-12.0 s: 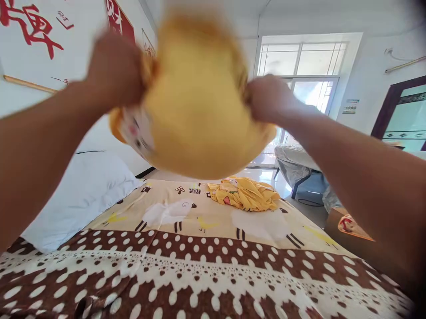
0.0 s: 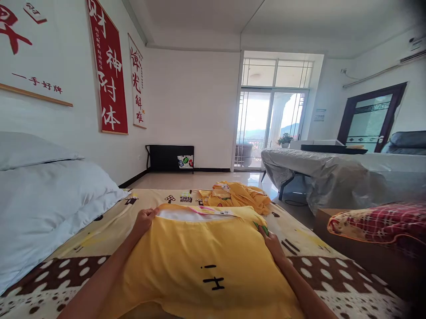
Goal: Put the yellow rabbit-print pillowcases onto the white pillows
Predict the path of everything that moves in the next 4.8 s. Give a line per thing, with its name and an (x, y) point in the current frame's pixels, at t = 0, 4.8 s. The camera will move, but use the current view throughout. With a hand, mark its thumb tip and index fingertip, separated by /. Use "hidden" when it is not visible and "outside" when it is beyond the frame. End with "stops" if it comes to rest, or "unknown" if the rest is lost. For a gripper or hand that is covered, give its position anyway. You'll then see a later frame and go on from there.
pillow in yellow rabbit-print pillowcase: (203, 261) (192, 285)
left hand: (159, 205)/(149, 219) (108, 284)/(103, 294)

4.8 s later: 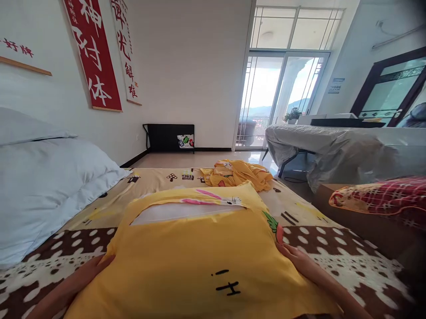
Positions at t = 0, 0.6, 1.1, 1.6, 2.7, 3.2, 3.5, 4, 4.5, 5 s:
pillow in yellow rabbit-print pillowcase: (196, 253) (188, 250) (190, 255) (188, 254) (196, 243) (191, 234) (187, 228) (194, 220) (199, 214) (199, 210)
left hand: (117, 253)/(114, 262) (95, 230)/(99, 236) (108, 204)/(115, 201) (154, 221)/(148, 233) unknown
right hand: (277, 242)/(273, 248) (260, 217)/(256, 223) (257, 196)/(255, 195) (219, 219)/(224, 227) (227, 205)/(224, 205) (229, 198)/(227, 200) (241, 196)/(240, 199) (229, 211)/(222, 205) (232, 203)/(228, 204) (238, 204)/(235, 205)

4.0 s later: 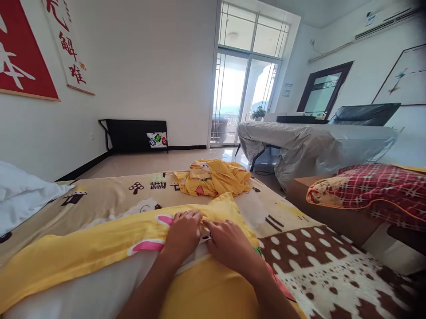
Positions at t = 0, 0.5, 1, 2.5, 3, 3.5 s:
pillow in yellow rabbit-print pillowcase: (160, 270) (166, 265) (168, 253) (153, 305) (141, 307) (161, 317)
left hand: (198, 222)/(205, 218) (224, 253)/(228, 253) (213, 258)/(218, 245) (40, 262)/(58, 259) unknown
right hand: (212, 240)/(203, 230) (216, 226)/(211, 226) (224, 228)/(219, 230) (216, 226)/(209, 223) (216, 217)/(210, 218) unknown

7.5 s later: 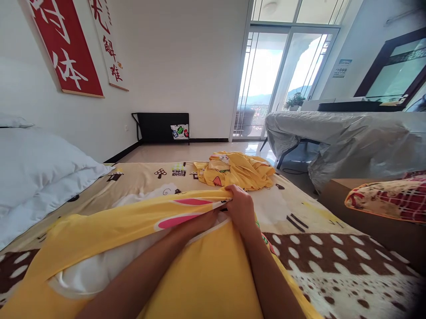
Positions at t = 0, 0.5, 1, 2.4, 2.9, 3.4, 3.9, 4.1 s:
pillow in yellow rabbit-print pillowcase: (170, 257) (170, 254) (170, 254) (165, 249) stops
right hand: (231, 202)/(224, 189) (231, 203)/(222, 190) (233, 203)/(226, 187) (232, 205)/(223, 181) (240, 212)/(224, 190) (237, 212)/(221, 190) (240, 213)/(229, 205) (240, 211)/(227, 199)

